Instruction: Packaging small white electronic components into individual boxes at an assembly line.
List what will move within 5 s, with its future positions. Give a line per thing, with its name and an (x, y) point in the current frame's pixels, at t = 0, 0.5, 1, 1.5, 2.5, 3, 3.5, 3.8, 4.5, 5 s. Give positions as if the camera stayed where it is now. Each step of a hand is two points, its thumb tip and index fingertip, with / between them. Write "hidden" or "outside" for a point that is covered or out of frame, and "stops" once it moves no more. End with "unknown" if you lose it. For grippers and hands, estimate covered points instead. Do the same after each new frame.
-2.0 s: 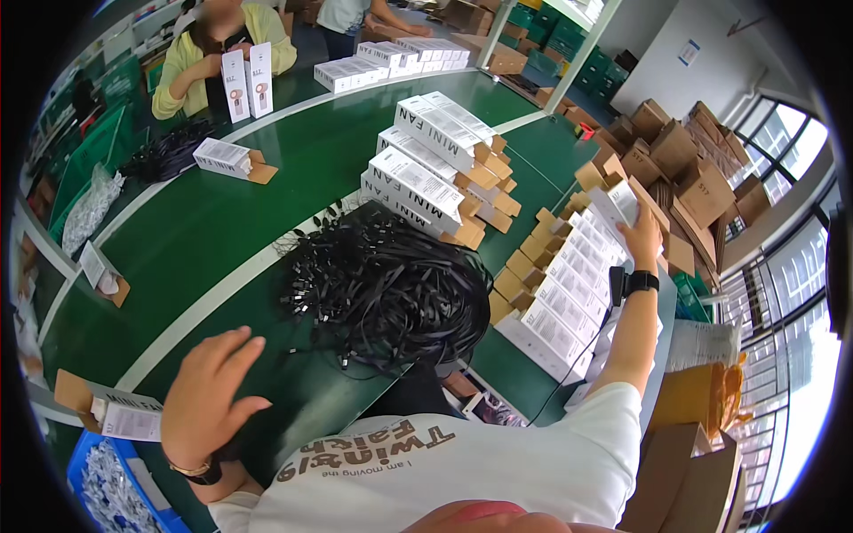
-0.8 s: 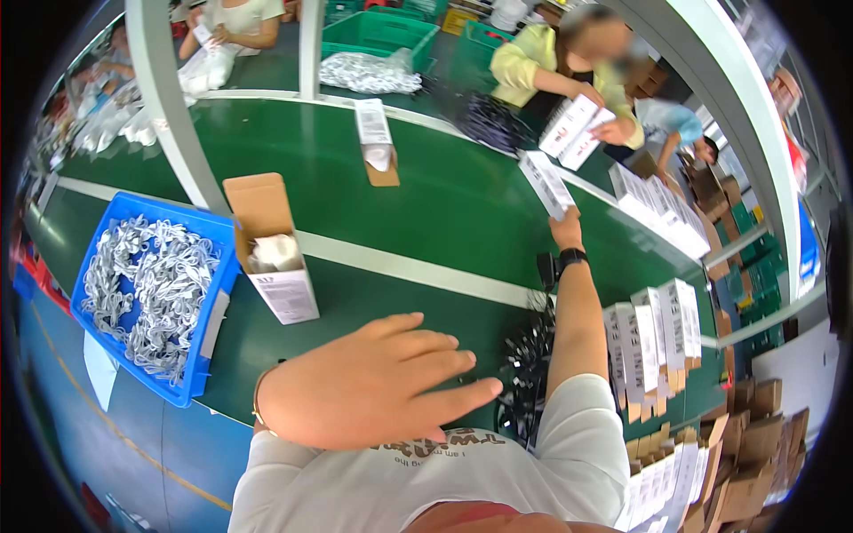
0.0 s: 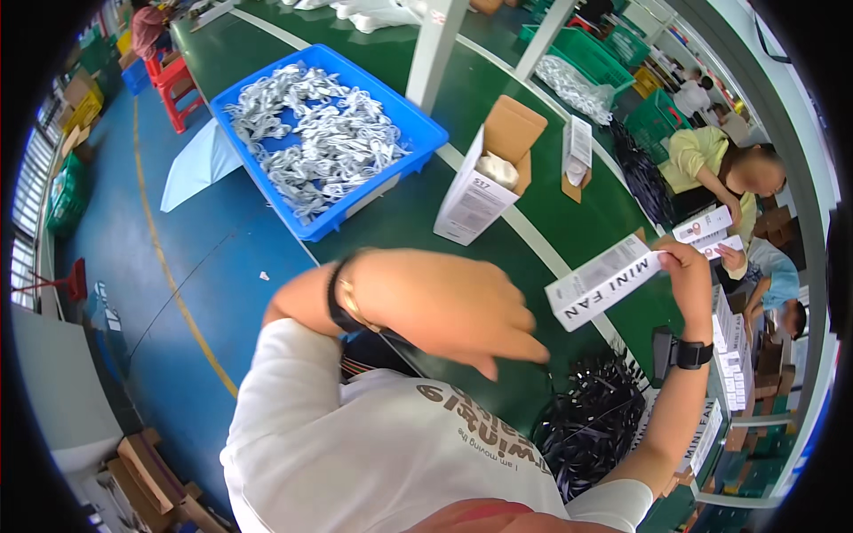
white mini fan box: (604, 280) (550, 237) (562, 235) stops
bunch of white cables: hidden hidden hidden (316, 89) (510, 313) (538, 321) (522, 329) stops
black lanyard: hidden hidden hidden (624, 446) (685, 425) (719, 447) (706, 497) (675, 429) (690, 411) (631, 458)
coiled white cable: hidden hidden hidden hidden hidden hidden hidden hidden (571, 412) (525, 388)
left hand: (485, 375)/(537, 353) (332, 135)/(337, 91) (317, 154)/(334, 125) (305, 96)/(315, 83) (477, 309)/(504, 307) (506, 376)/(539, 376) (522, 409)/(556, 409) (608, 456)/(617, 444) (701, 393)/(707, 395) (535, 392)/(540, 391)
right hand: (665, 262)/(663, 252) (598, 252)/(592, 227) (681, 413)/(708, 390) (626, 454)/(634, 444) (709, 417)/(704, 405) (741, 430)/(749, 407) (770, 454)/(786, 429) (725, 390)/(765, 353) (650, 413)/(637, 384) (670, 477)/(668, 465)

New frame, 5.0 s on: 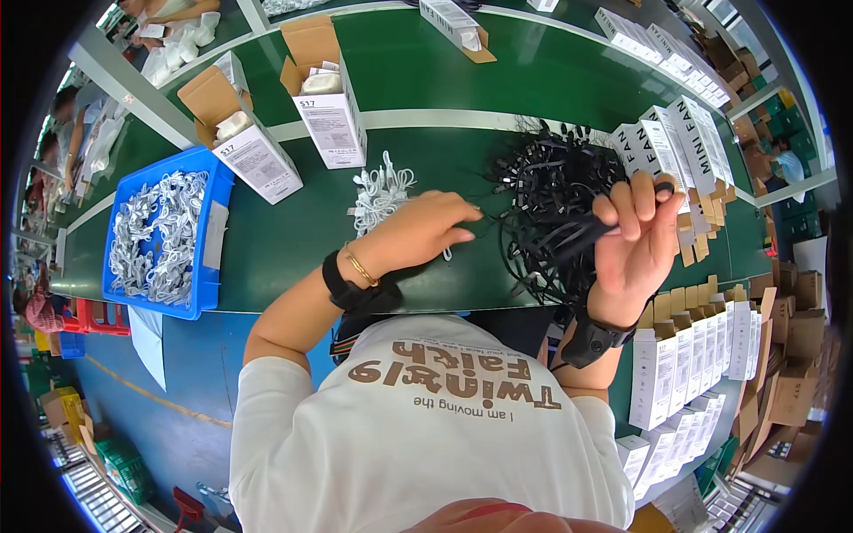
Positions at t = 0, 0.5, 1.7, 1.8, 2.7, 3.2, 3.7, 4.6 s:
white mini fan box: (328, 107) (328, 107) (328, 107) (328, 107) (330, 107) (332, 120) (322, 101) (546, 222)
black lanyard: (606, 220) (511, 216) (438, 209) (445, 229) (336, 99) (343, 129) hidden hidden
coiled white cable: (446, 243) (480, 230) (429, 196) (448, 235) (300, 96) hidden hidden hidden
left hand: (465, 236)/(470, 231) (460, 230)/(463, 223) (423, 207)/(420, 202) (424, 228)/(424, 220) (362, 139)/(309, 97) (372, 152)/(326, 103) (342, 148)/(309, 110) (523, 276)/(507, 193)
right hand: (682, 206)/(662, 193) (523, 218)/(518, 211) (456, 230)/(457, 217) (448, 214)/(442, 196) (353, 103)/(336, 86) (361, 125)/(351, 113) (332, 159)/(328, 134) (488, 273)/(531, 225)

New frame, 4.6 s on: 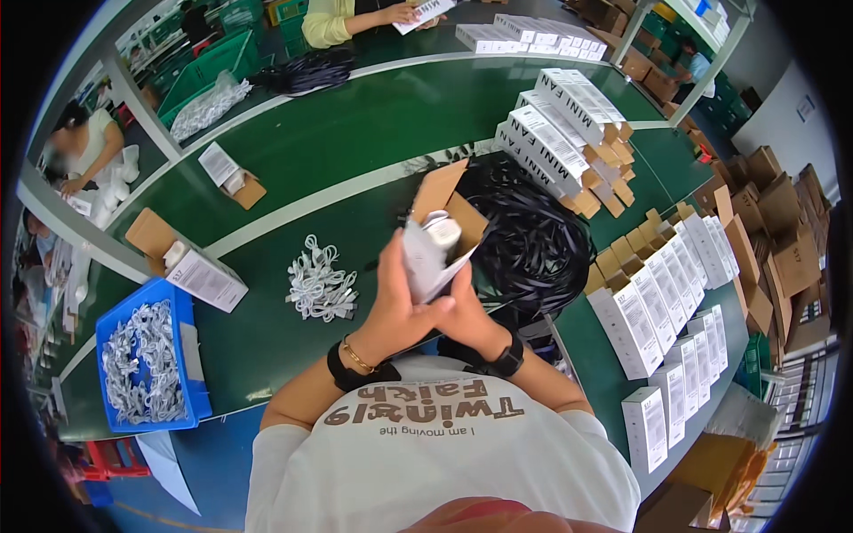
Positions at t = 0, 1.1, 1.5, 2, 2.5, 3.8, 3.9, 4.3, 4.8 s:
white mini fan box: (437, 243) (705, 226) (694, 243) (658, 256) stops
coiled white cable: hidden hidden hidden (314, 253) (261, 272) (336, 280) (337, 280) (360, 291) (374, 287)
black lanyard: hidden hidden hidden (393, 259) (411, 181) (444, 141) (478, 98) (380, 273) (394, 282)
left hand: (440, 295)/(397, 233) (358, 301)/(358, 269) (352, 292)/(355, 277) (310, 245)/(311, 235) (232, 274)/(243, 269) (307, 271)/(318, 281) (307, 271)/(319, 280) (330, 263)/(344, 271) (360, 270)/(360, 261)
right hand: (416, 305)/(438, 250) (701, 259)/(729, 232) (698, 251)/(704, 236) (468, 225)/(455, 215) (436, 172)/(427, 179) (550, 15)/(524, 6) (526, 36)/(501, 28) (375, 282)/(359, 280) (374, 275)/(372, 273)

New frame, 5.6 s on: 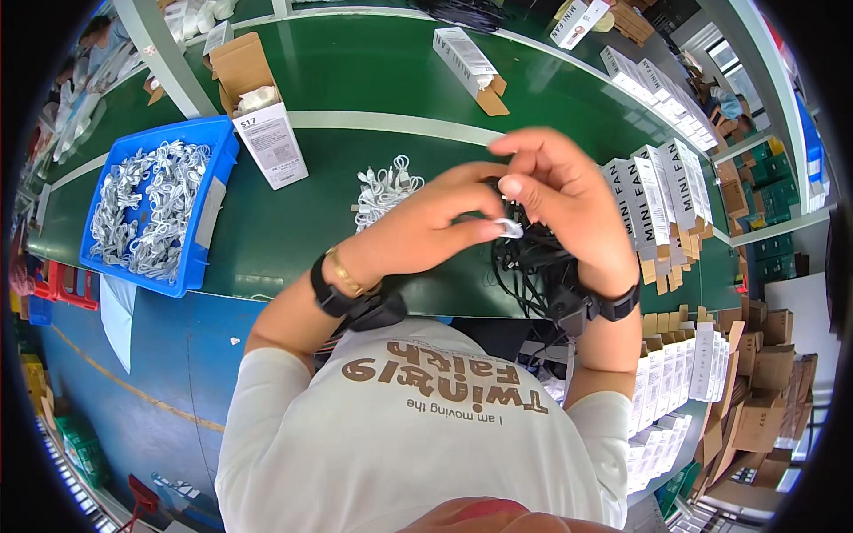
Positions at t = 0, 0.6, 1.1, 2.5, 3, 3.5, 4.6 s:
coiled white cable: (507, 228) (542, 215) (473, 222) (478, 251) (457, 217) (467, 227) (452, 224)
black lanyard: (513, 200) (655, 149) (497, 211) (504, 239) (535, 227) (480, 224) (454, 240)
left hand: (488, 221)/(489, 215) (544, 214)/(548, 225) (469, 219)/(468, 228) (472, 250)/(473, 257) (462, 217)/(465, 223) (461, 231)/(463, 233) (442, 230)/(442, 221)
right hand: (506, 184)/(497, 148) (751, 114)/(752, 79) (520, 208)/(514, 170) (525, 223)/(528, 203) (595, 209)/(578, 204) (479, 220)/(471, 209) (472, 250)/(470, 242)

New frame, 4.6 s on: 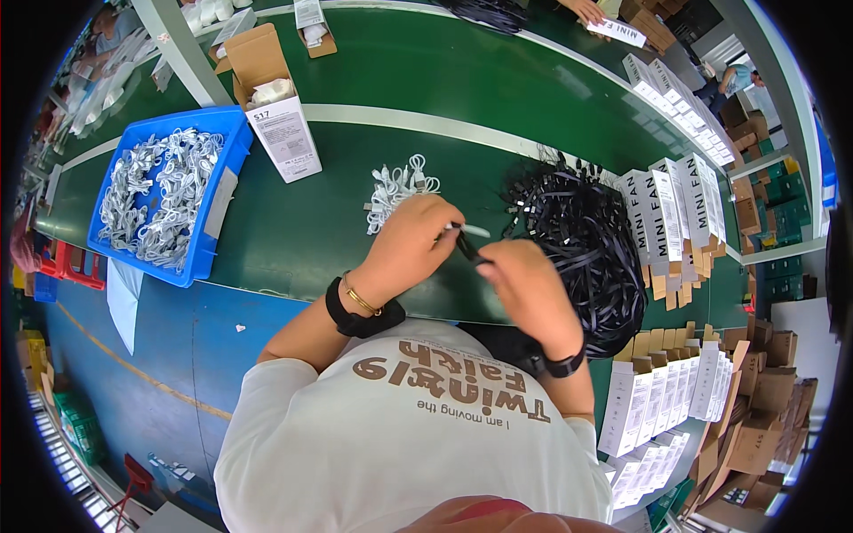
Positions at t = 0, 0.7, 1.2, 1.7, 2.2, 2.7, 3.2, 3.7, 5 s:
white mini fan box: (280, 119) (280, 119) (280, 119) (278, 117) (514, 217) (526, 209) (528, 199) (553, 215) (705, 394)
coiled white cable: (467, 229) (449, 215) (398, 176) (421, 178) (501, 261) (508, 226) hidden hidden hidden
black lanyard: (468, 247) (451, 224) (399, 174) (413, 175) (496, 252) (510, 238) hidden hidden hidden
left hand: (456, 235)/(457, 226) (442, 226)/(442, 215) (393, 204)/(384, 181) (294, 115)/(252, 68) (499, 263)/(513, 185) (508, 255)/(521, 180) (482, 238)/(460, 147) (486, 241)/(468, 143) (498, 282)/(505, 266)
right hand: (485, 258)/(484, 250) (454, 257)/(460, 242) (406, 192)/(399, 150) (422, 182)/(412, 154) (518, 267)/(512, 238) (524, 246)/(527, 219) (487, 249)/(503, 228) (490, 259)/(516, 207) (667, 283)/(668, 266)

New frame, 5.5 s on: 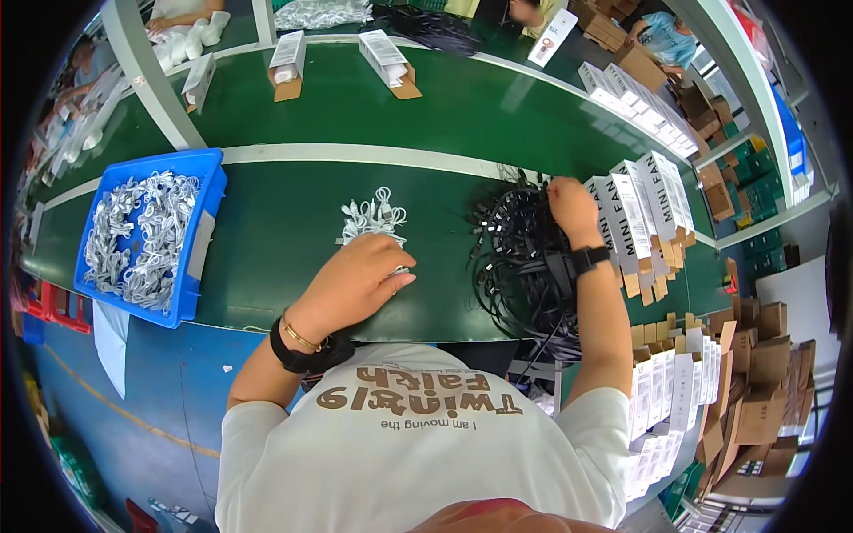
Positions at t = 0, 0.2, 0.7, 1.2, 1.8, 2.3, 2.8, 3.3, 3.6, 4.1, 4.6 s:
black lanyard: (549, 197) (548, 160) (600, 157) (621, 164) (442, 241) (466, 225) (486, 213) (445, 222) (467, 232) (527, 186) (528, 213)
coiled white cable: hidden hidden hidden hidden hidden (375, 197) (385, 184) (454, 195) (474, 237) (555, 176) (533, 213)
left hand: (409, 280)/(411, 262) (463, 217)/(464, 181) (472, 142)/(468, 153) (512, 227)/(506, 256) (432, 228)/(428, 226) (385, 178)/(384, 176) (373, 183)/(372, 178) (440, 189)/(438, 188) (457, 227)/(456, 225) (533, 187)/(535, 179) (534, 117)/(538, 117)
right hand: (550, 186)/(553, 184) (563, 155)/(563, 145) (659, 172)/(654, 163) (754, 174)/(722, 129) (439, 258)/(432, 246) (556, 206)/(531, 213) (489, 216)/(477, 207) (447, 238)/(443, 224) (469, 238)/(470, 231) (536, 194)/(520, 180) (543, 216)/(530, 202)

